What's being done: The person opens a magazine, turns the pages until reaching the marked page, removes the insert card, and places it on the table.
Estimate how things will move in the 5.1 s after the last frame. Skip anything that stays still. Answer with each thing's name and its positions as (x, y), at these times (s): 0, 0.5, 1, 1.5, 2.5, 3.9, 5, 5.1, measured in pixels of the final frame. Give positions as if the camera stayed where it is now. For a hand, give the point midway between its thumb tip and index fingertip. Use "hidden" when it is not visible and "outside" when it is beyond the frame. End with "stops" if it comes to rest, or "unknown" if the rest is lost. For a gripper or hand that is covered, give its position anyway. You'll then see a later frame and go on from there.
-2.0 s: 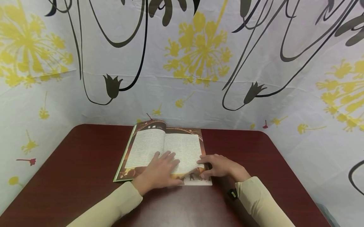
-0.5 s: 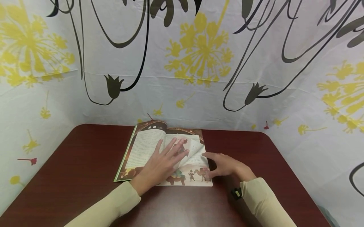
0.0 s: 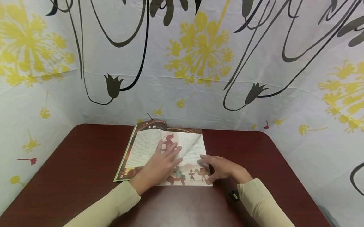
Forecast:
left hand: (180, 163) (174, 164) (171, 164) (169, 163) (166, 159) (180, 171) (181, 154) (180, 153)

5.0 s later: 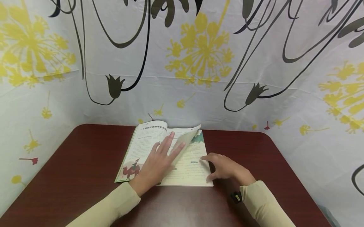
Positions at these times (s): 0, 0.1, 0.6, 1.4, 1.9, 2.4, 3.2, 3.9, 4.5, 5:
left hand: (181, 154) (181, 153) (174, 155) (171, 157) (168, 160) (168, 159) (177, 162) (184, 174) (182, 169) (182, 157)
right hand: (207, 170) (208, 172) (208, 175) (209, 176) (208, 175) (208, 175) (207, 174) (205, 172) (205, 171) (212, 162)

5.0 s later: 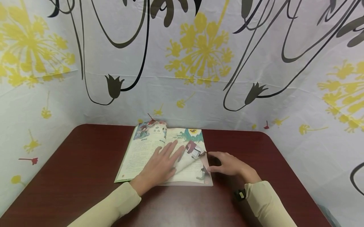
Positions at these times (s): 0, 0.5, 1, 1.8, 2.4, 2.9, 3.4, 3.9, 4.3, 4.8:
left hand: (182, 156) (181, 165) (178, 164) (168, 165) (167, 162) (167, 160) (174, 161) (183, 171) (182, 171) (181, 167)
right hand: (212, 161) (208, 171) (208, 174) (208, 174) (208, 174) (208, 174) (207, 173) (204, 171) stops

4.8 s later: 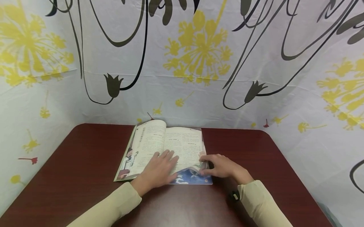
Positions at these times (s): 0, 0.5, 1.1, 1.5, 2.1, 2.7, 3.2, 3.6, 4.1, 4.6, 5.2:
left hand: (181, 165) (182, 160) (181, 157) (181, 160) (173, 165) (168, 165) (166, 163) (167, 163) (183, 174) (182, 175) (182, 170)
right hand: (203, 168) (208, 158) (208, 162) (205, 174) (206, 174) (205, 174) (205, 174) (205, 174) (205, 173) (203, 172) (203, 168)

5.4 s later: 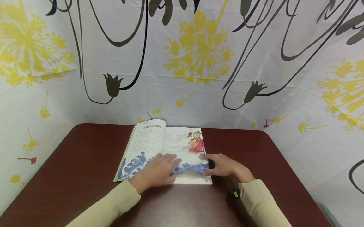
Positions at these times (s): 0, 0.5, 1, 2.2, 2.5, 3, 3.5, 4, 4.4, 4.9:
left hand: (182, 168) (184, 159) (184, 156) (169, 162) (169, 162) (168, 160) stops
right hand: (205, 164) (210, 159) (206, 170) (206, 172) (206, 172) (206, 172) (203, 165) (193, 148) (188, 149) (185, 150)

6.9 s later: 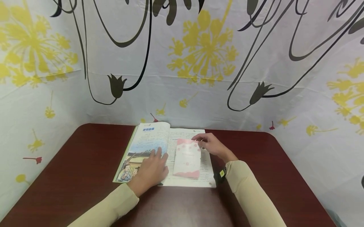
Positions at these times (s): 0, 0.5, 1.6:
pink and white insert card: (188, 158) (210, 156) (236, 164)
right hand: (199, 141) (220, 139) (245, 149)

